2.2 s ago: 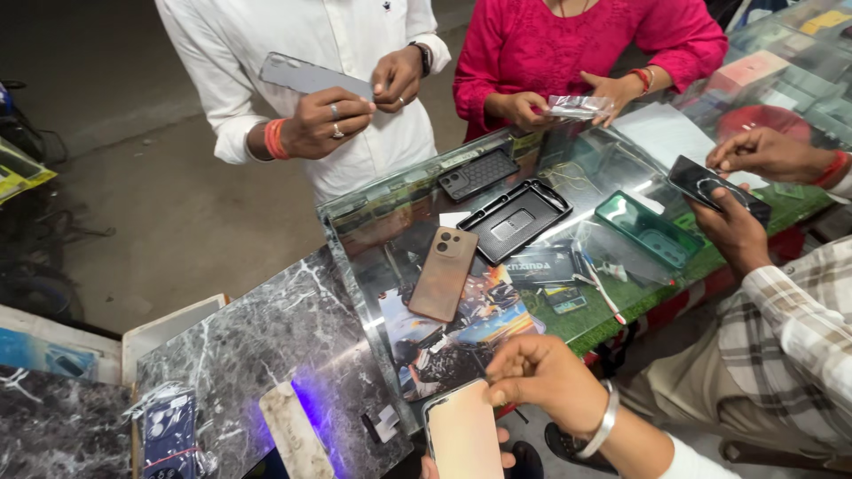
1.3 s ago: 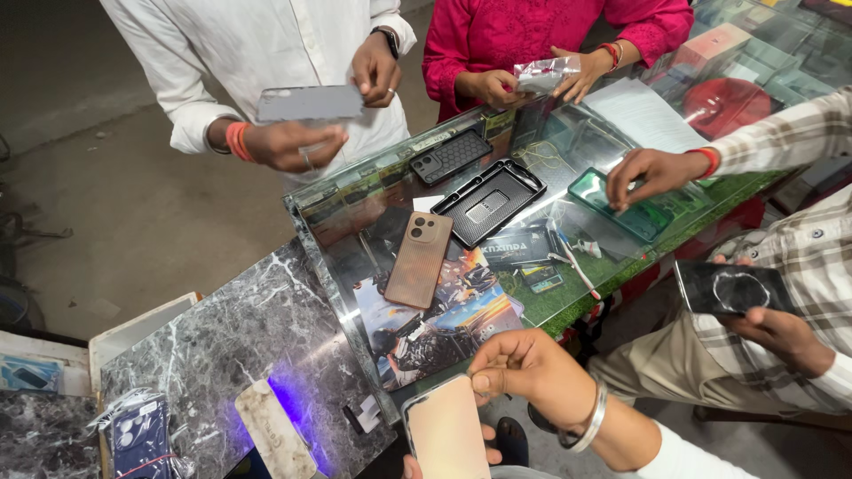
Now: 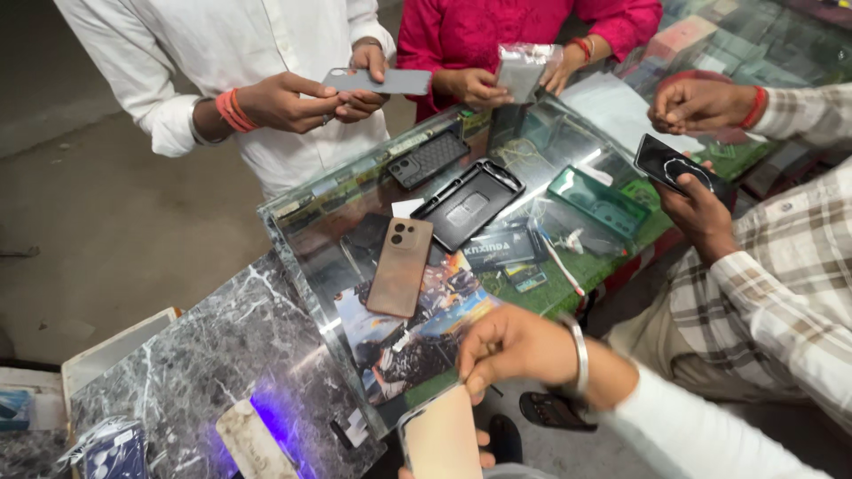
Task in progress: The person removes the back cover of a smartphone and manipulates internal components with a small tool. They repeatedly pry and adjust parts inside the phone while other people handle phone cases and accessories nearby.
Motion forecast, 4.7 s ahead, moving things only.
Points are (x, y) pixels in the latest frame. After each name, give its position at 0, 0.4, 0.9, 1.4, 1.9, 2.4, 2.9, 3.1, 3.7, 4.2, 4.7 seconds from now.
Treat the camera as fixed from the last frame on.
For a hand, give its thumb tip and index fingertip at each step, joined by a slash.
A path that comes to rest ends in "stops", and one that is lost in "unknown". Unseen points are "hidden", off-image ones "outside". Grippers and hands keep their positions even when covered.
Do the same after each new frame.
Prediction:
smartphone body: (441, 438) (443, 445) (442, 447) (437, 441) (431, 442) (443, 438) (457, 435) (451, 439) (406, 448) (417, 460) (421, 466)
iridescent gold phone back cover with grey inside: (443, 438) (445, 445) (446, 447) (439, 441) (434, 442) (445, 438) (459, 433) (452, 439) (408, 447) (420, 459) (424, 466)
left hand: (388, 450)/(460, 381) (418, 448)/(468, 396) (448, 438)/(448, 405) (391, 455)/(450, 395) (387, 449)/(440, 400) (400, 451)/(448, 399) (418, 444)/(458, 386) (410, 462)/(438, 394) (361, 462)/(411, 401) outside/(425, 412) outside/(426, 421)
right hand: (472, 384)/(464, 379) (474, 405)/(475, 389) (461, 399)/(475, 394) (467, 387)/(457, 376) (459, 382)/(448, 377) (470, 374)/(461, 361) (476, 351)/(469, 345) (456, 389)/(450, 376) (471, 292)/(472, 284) (439, 389)/(428, 386) (455, 400)/(436, 394)

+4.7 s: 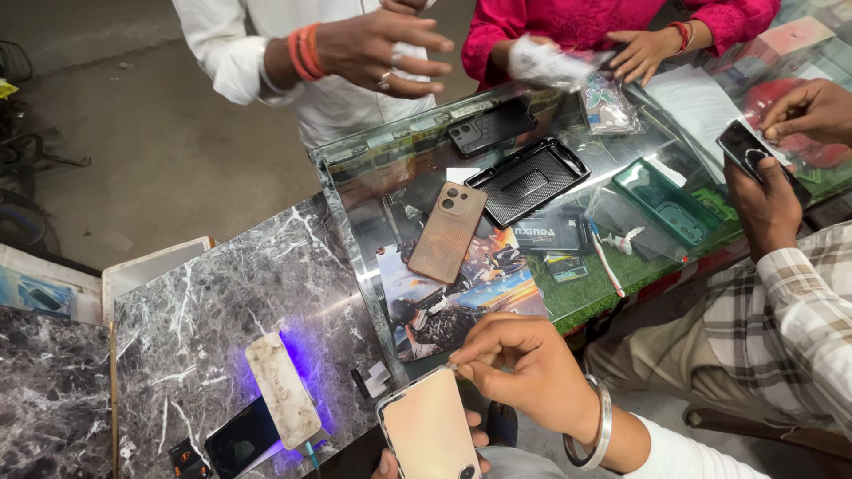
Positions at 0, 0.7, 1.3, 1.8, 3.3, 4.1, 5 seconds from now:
smartphone body: (429, 430) (429, 433) (416, 412) (394, 410) (425, 396) (429, 408) (431, 413)
iridescent gold phone back cover with grey inside: (431, 430) (431, 433) (418, 412) (395, 410) (426, 396) (431, 408) (433, 413)
black and gold screen protector card: (416, 201) (416, 201) hidden hidden (588, 280) (556, 345) (499, 359)
left hand: (384, 439)/(439, 389) (380, 442)/(443, 386) (372, 414)/(431, 361) (353, 393)/(410, 341) (377, 393)/(433, 348) (383, 413)/(442, 369) (382, 414)/(443, 375)
right hand: (478, 374)/(460, 364) (471, 378)/(458, 372) (435, 206)/(435, 193) (331, 229)/(333, 206) (593, 259)/(601, 235) (535, 294)/(528, 246) (466, 345)/(459, 329)

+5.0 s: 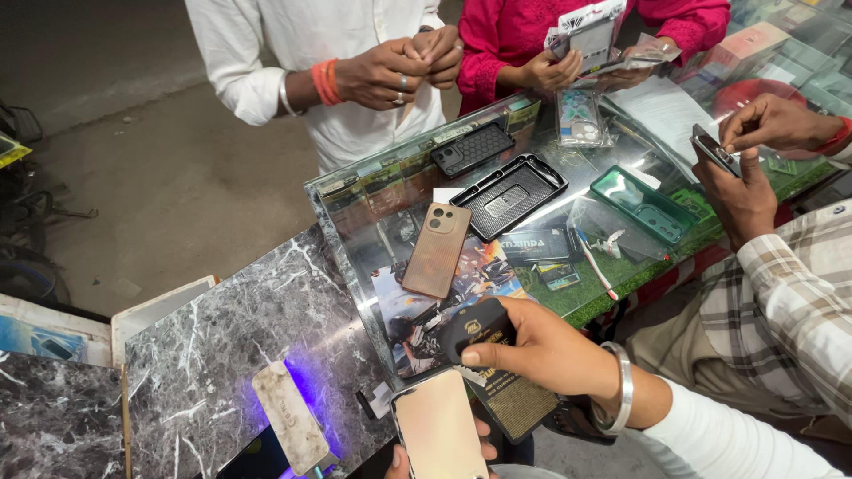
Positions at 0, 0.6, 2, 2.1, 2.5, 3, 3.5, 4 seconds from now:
smartphone body: (439, 431) (444, 432) (430, 395) (431, 392) (440, 396) (433, 404) (443, 411) (451, 418)
iridescent gold phone back cover with grey inside: (441, 431) (445, 432) (430, 395) (431, 392) (440, 396) (435, 404) (444, 411) (451, 418)
black and gold screen protector card: (499, 370) (501, 355) (455, 309) (460, 307) (471, 320) (474, 328) (492, 349) (500, 367)
left hand: (390, 436)/(448, 393) (396, 436)/(455, 391) (384, 388)/(431, 361) (386, 383)/(432, 355) (394, 385)/(436, 354) (390, 394)/(435, 365) (398, 403)/(451, 375) (405, 420)/(462, 382)
right hand: (464, 358)/(457, 343) (465, 370)/(469, 359) (469, 333)/(463, 312) (459, 331)/(449, 316) (469, 293)/(462, 291) (500, 282)/(494, 263) (479, 356)/(468, 347) (486, 365)/(474, 353)

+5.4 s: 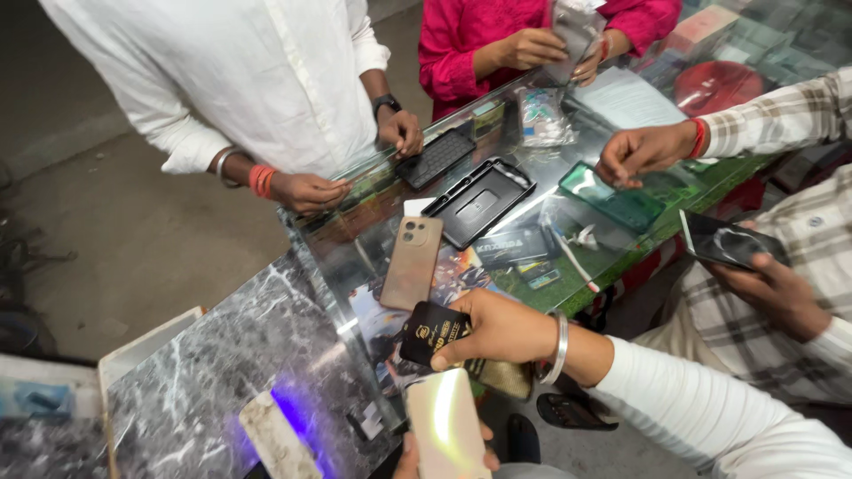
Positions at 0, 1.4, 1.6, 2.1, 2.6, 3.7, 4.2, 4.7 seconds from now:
smartphone body: (446, 427) (438, 401) (450, 409) (465, 404) (455, 440) (413, 407) (420, 407) (393, 412)
iridescent gold phone back cover with grey inside: (446, 427) (438, 401) (450, 409) (468, 403) (456, 440) outside (456, 444) (432, 432)
black and gold screen protector card: (463, 349) (441, 337) (447, 334) (465, 340) (465, 386) hidden (480, 341) (440, 336)
left hand: (398, 427)/(453, 388) (394, 393)/(454, 349) (405, 404)/(465, 360) (426, 405)/(478, 370) (408, 429)/(468, 406) (369, 416)/(425, 376) (426, 438)/(430, 398) (401, 438)/(427, 407)
right hand: (435, 370)/(430, 354) (470, 386)/(466, 359) (468, 383)/(461, 356) (477, 373)/(465, 350) (478, 408)/(476, 396) outside (519, 359)/(509, 344) (511, 366)/(492, 290)

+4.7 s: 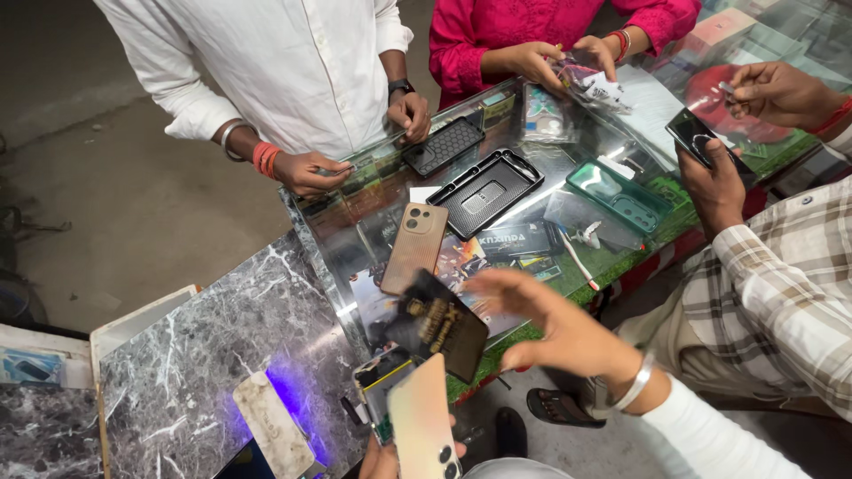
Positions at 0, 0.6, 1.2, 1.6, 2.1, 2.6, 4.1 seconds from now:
smartphone body: (386, 399) (379, 424) (361, 383) (376, 386) (368, 393) (351, 396) (346, 440)
iridescent gold phone back cover with grey inside: (423, 420) (422, 419) (402, 347) (404, 334) (388, 352) (417, 318) (495, 258)
black and gold screen protector card: (441, 325) (540, 234) (537, 258) stops
left hand: (393, 425)/(420, 395) (406, 443)/(356, 393) (402, 378)/(373, 359) (394, 381)/(378, 360) (420, 392)/(374, 356) (408, 386)/(357, 348) (381, 442)/(328, 387)
right hand: (508, 359)/(493, 282) (556, 240)/(568, 210) (432, 421)/(427, 386) (447, 383)/(452, 379) (443, 428)/(443, 388) (444, 367)/(446, 379) (524, 314)/(493, 315)

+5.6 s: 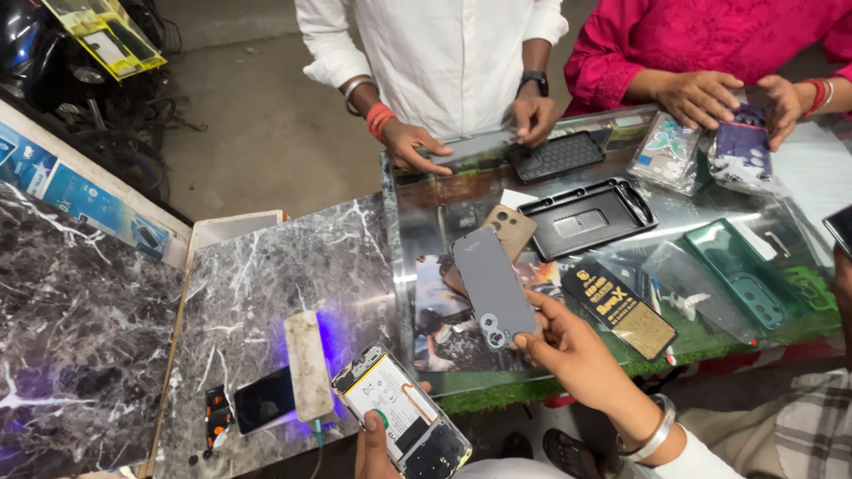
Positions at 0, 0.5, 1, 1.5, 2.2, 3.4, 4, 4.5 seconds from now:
smartphone body: (401, 415) (383, 394) (416, 351) (446, 403) (452, 407) (444, 406) (443, 410) (446, 422)
iridescent gold phone back cover with grey inside: (494, 289) (407, 229) stops
left hand: (364, 412)/(390, 378) (353, 381)/(374, 348) (387, 372)/(394, 334) (404, 400)/(460, 372) (436, 418)/(450, 387) (421, 410)/(443, 384) (403, 415)/(465, 383) (419, 427)/(447, 394)
right hand: (518, 343)/(515, 294) (472, 300)/(502, 246) (477, 362)/(478, 330) (487, 346)/(480, 325) (465, 339)/(463, 329) (469, 338)/(478, 333) (536, 344)/(549, 296) (457, 351)/(448, 338)

